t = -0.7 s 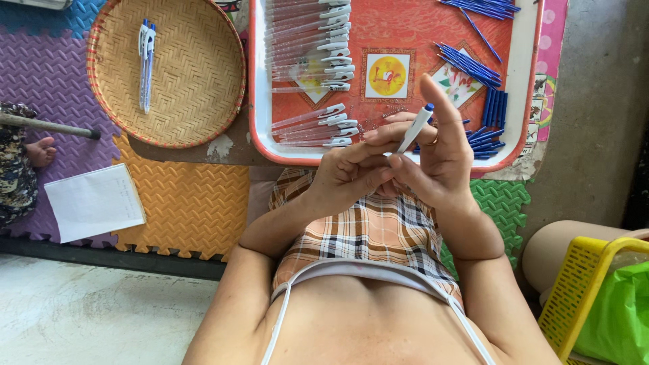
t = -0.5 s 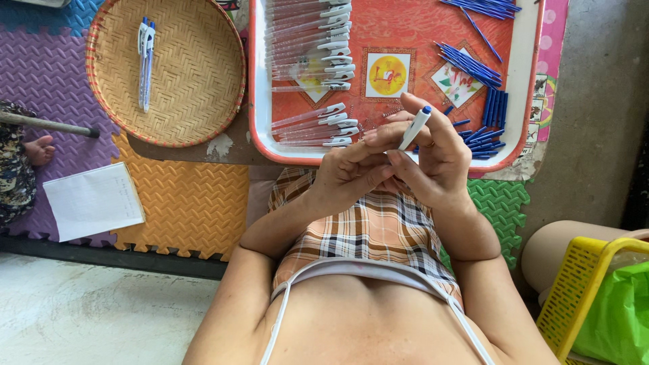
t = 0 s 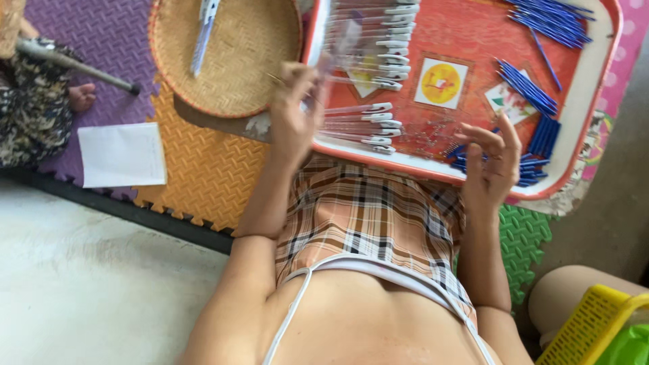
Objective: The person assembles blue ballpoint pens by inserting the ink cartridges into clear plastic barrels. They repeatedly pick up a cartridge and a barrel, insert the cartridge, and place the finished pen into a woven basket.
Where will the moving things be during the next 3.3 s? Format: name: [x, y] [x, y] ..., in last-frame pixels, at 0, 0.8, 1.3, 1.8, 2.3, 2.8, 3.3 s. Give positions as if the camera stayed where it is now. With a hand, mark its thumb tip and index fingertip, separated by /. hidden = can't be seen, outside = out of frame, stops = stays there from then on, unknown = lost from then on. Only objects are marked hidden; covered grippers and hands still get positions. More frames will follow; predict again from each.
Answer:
clear ballpoint pen with white clip and blue button: [329, 63] [205, 27] [212, 28] stops
blue ink cartridge: [546, 60] [546, 60] [546, 60] [546, 60] [546, 60] [550, 59] [479, 135]
left hand: [327, 80]/[324, 85] [208, 37]/[211, 22] [418, 131]/[435, 126] [455, 120]/[465, 128] [500, 106]/[497, 101] [488, 129]/[484, 123] [455, 140]/[459, 127]
right hand: [476, 145]/[500, 118] [532, 154]/[548, 139] [542, 105]/[544, 94] [546, 101]/[556, 102] [563, 81]/[577, 68] [559, 87]/[567, 70] [480, 157]/[480, 141]

